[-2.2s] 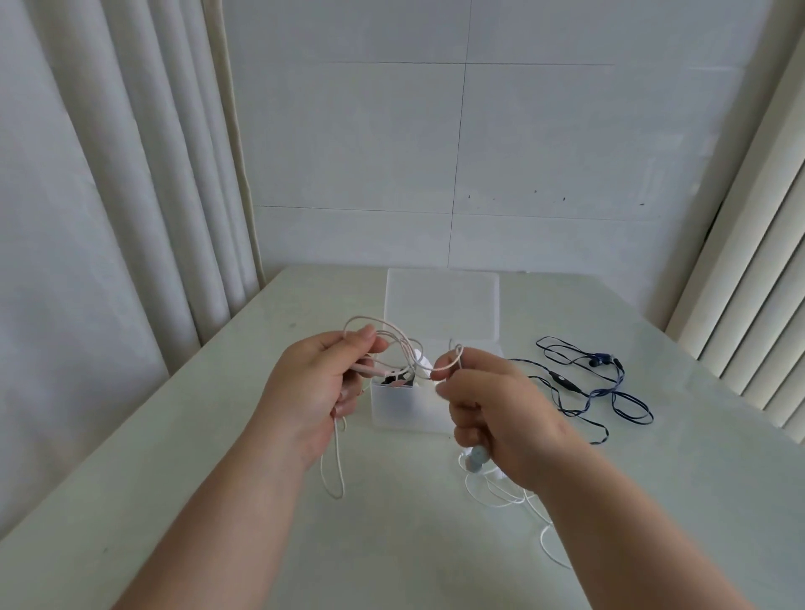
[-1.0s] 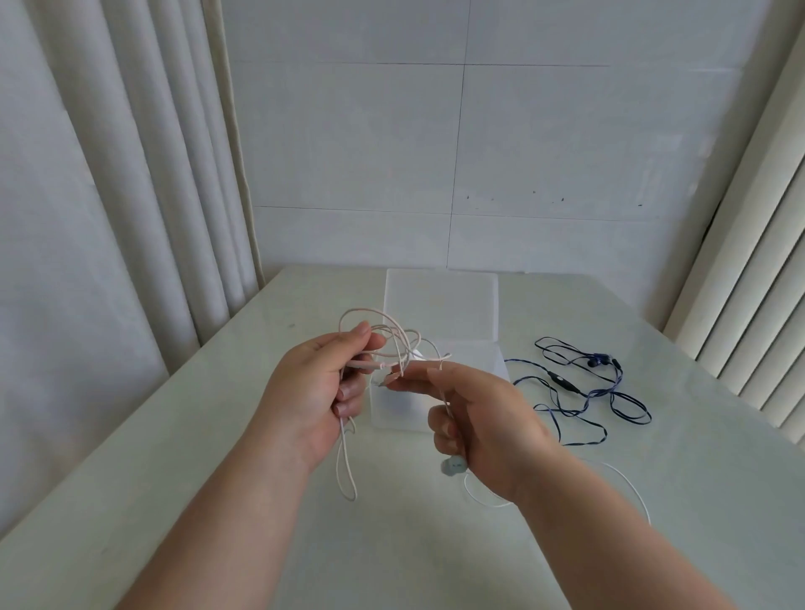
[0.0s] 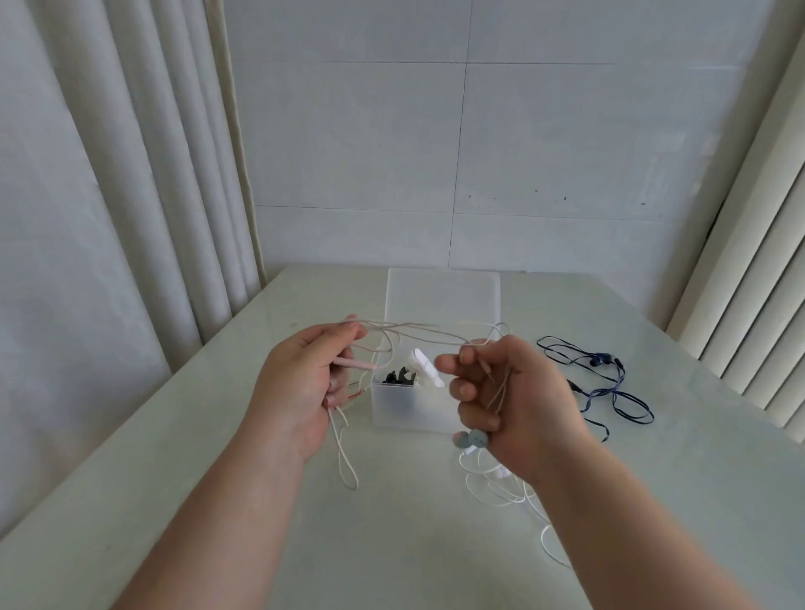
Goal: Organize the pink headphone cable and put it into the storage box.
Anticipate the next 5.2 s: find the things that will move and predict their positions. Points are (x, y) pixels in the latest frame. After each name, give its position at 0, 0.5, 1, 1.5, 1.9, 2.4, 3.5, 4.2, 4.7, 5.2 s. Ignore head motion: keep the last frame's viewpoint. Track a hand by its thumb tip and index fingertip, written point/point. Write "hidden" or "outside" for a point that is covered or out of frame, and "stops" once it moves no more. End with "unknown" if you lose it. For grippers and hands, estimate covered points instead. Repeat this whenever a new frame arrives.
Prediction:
pink earphone cable with blue and pink earbuds: (402, 336) (435, 346) (426, 323) (459, 370) (454, 356) (417, 342) (416, 396) (463, 345) (426, 290) (406, 306)
left hand: (354, 321)/(365, 334) (310, 344)/(315, 315) (307, 335)/(302, 355) (476, 420)/(424, 301) (450, 367)/(437, 384) (380, 316)/(381, 349) (385, 326)/(379, 371) (416, 373)/(389, 403) (378, 332)/(394, 340) (381, 331)/(393, 328)
right hand: (473, 363)/(473, 366) (579, 321)/(585, 349) (575, 302)/(544, 326) (487, 323)/(474, 349) (504, 297)/(509, 348) (503, 332)/(488, 362) (461, 381)/(445, 358) (521, 309)/(540, 341) (471, 331)/(456, 346) (450, 354)/(433, 366)

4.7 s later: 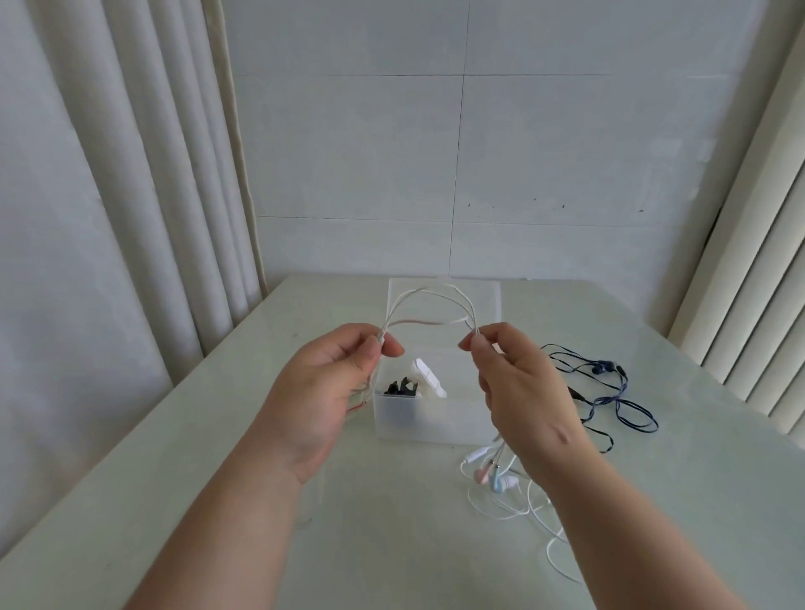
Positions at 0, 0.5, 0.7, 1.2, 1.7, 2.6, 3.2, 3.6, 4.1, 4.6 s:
pink earphone cable with blue and pink earbuds: (428, 302) (409, 318) (406, 342) (394, 359) (398, 367) (372, 397) (399, 403) (427, 393) (424, 379) (432, 396)
left hand: (380, 344)/(396, 353) (383, 343)/(395, 340) (389, 345)/(398, 348) (324, 323)/(332, 330) (286, 309)/(302, 308) (259, 320)/(284, 312) (383, 334)/(382, 362) (426, 369)/(408, 414) (429, 407)/(412, 350) (437, 398)/(437, 408)
right hand: (473, 342)/(459, 357) (453, 365)/(436, 378) (438, 392)/(414, 381) (425, 389)/(444, 418) (431, 400)/(429, 423) (429, 407)/(437, 434) (435, 370)/(430, 417) (444, 360)/(429, 333) (453, 350)/(450, 369) (439, 356)/(463, 393)

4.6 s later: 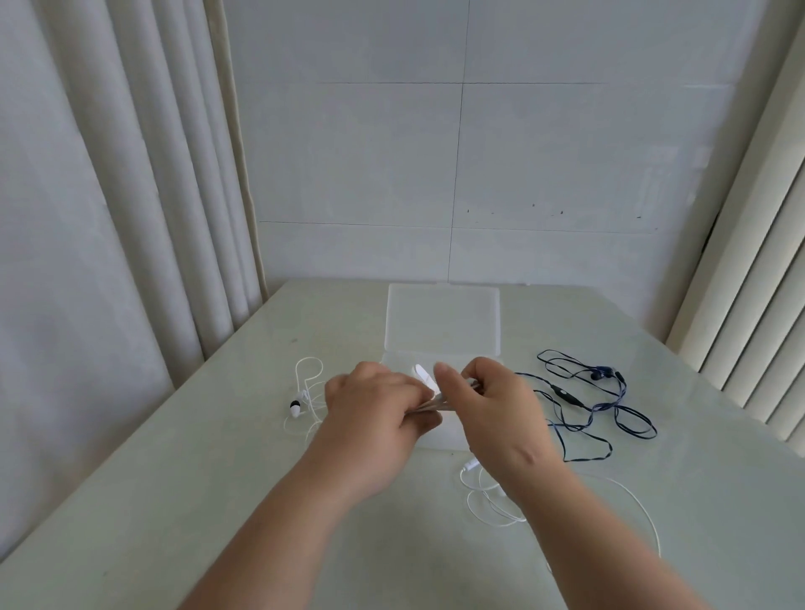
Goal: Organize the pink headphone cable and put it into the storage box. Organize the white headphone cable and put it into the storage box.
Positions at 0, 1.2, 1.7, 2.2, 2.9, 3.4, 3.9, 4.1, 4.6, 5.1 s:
pink earphone cable with blue and pink earbuds: (431, 402) (447, 393) (440, 385) (442, 390) (421, 391) stops
white earphone cable with black tips and rose-gold fittings: (307, 390) (307, 390) (307, 390) (307, 390) (307, 390) (343, 413) (325, 367) (316, 352) (411, 350) (404, 327)
left hand: (436, 404)/(436, 414) (420, 383)/(425, 380) (404, 390)/(421, 390) (401, 378)/(412, 371) (328, 372)/(358, 367) (355, 407)/(347, 400) (329, 361)/(327, 366) (320, 341)/(319, 339) (388, 357)/(407, 349) (310, 312)/(323, 314)
right hand: (438, 362)/(462, 400) (462, 376)/(447, 379) (448, 395)/(459, 396) (449, 390)/(462, 401) (482, 359)/(458, 361) (463, 394)/(445, 393) (460, 394)/(438, 392) (457, 395)/(435, 391) (449, 373)/(464, 339) (507, 350)/(515, 373)

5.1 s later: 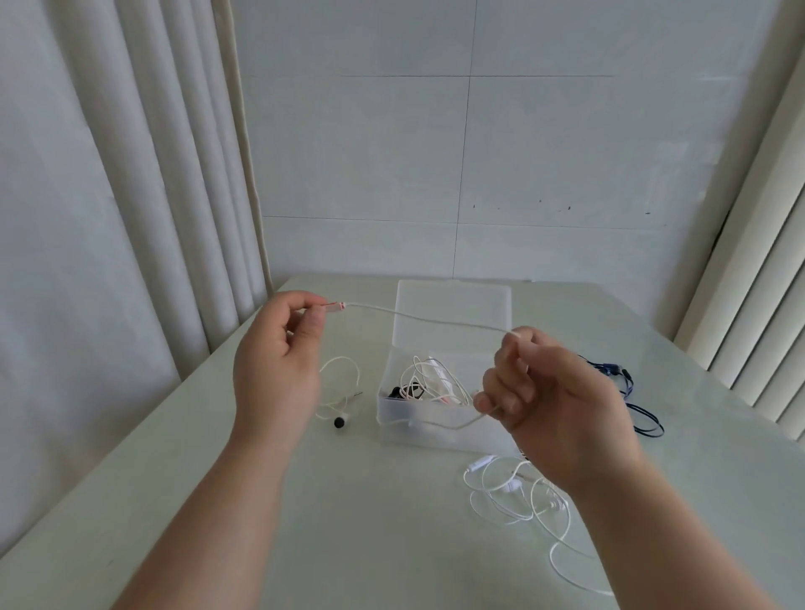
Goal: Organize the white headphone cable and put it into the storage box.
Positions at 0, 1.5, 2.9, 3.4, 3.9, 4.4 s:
white earphone cable with black tips and rose-gold fittings: (409, 317) (386, 315) (382, 372) (385, 390) (400, 350) (411, 364)
left hand: (314, 306)/(328, 308) (241, 306)/(264, 314) (352, 321)/(393, 287) (356, 329)/(398, 286) (239, 324)/(245, 314) (305, 326)/(302, 308)
right hand: (513, 345)/(520, 368) (542, 358)/(534, 368) (432, 389)/(435, 381) (368, 471)/(376, 423) (497, 354)/(504, 382) (519, 326)/(502, 351)

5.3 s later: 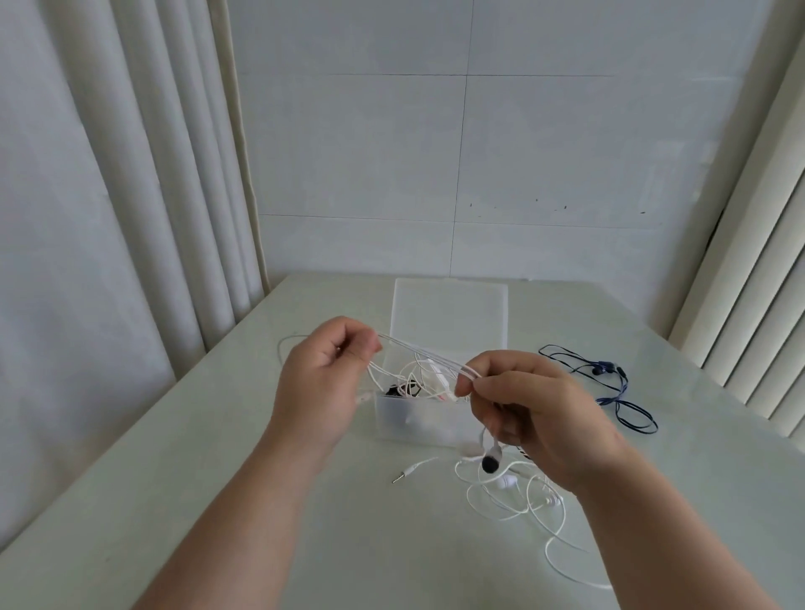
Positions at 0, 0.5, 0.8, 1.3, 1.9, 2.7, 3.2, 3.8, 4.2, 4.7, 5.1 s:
white earphone cable with black tips and rose-gold fittings: (415, 352) (409, 338) (399, 390) (440, 342) (407, 353) (396, 346) (439, 367) (440, 388) (434, 358) (390, 377) (415, 382)
left hand: (369, 332)/(375, 350) (361, 332)/(364, 343) (379, 365)/(387, 356) (347, 375)/(328, 359) (332, 311)/(413, 358) (325, 326)/(339, 351) (325, 366)/(321, 357) (452, 416)/(451, 413) (387, 363)/(396, 379) (364, 346)/(373, 364) (393, 366)/(396, 386)
right hand: (479, 393)/(456, 403) (460, 370)/(454, 389) (458, 373)/(448, 394) (486, 351)/(475, 362) (454, 375)/(447, 392) (462, 371)/(458, 386) (469, 363)/(464, 382) (464, 351)/(448, 371) (485, 340)/(474, 366) (410, 427)/(416, 456) (410, 406)/(412, 434)

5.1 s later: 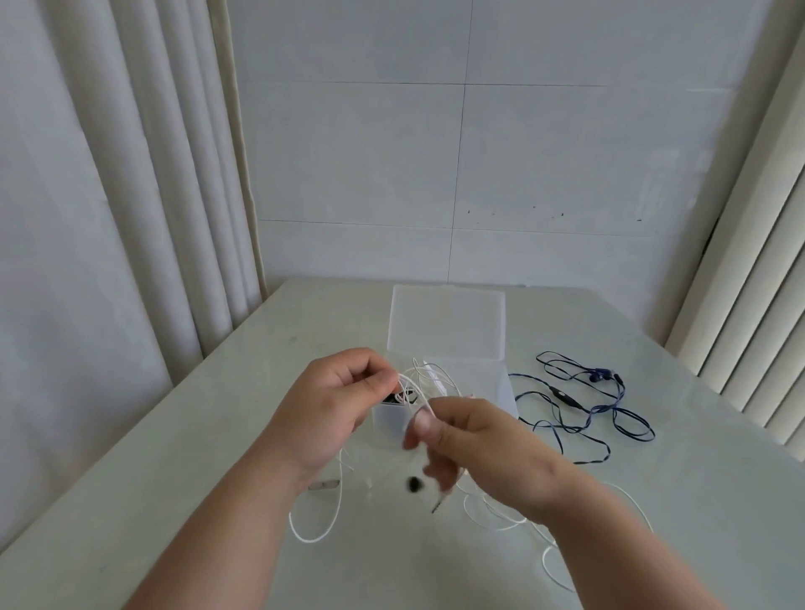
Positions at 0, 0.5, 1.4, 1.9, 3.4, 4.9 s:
white earphone cable with black tips and rose-gold fittings: (413, 390) (423, 384) (427, 367) (452, 375) (417, 330) (385, 368)
left hand: (391, 374)/(393, 394) (397, 380)/(375, 398) (320, 319)/(369, 394) (388, 378)/(391, 324) (380, 386)/(389, 390) (299, 316)/(306, 291)
right hand: (407, 414)/(409, 443) (447, 370)/(466, 414) (622, 322)/(593, 353) (503, 332)/(488, 366) (499, 368)/(482, 378) (441, 397)/(436, 429)

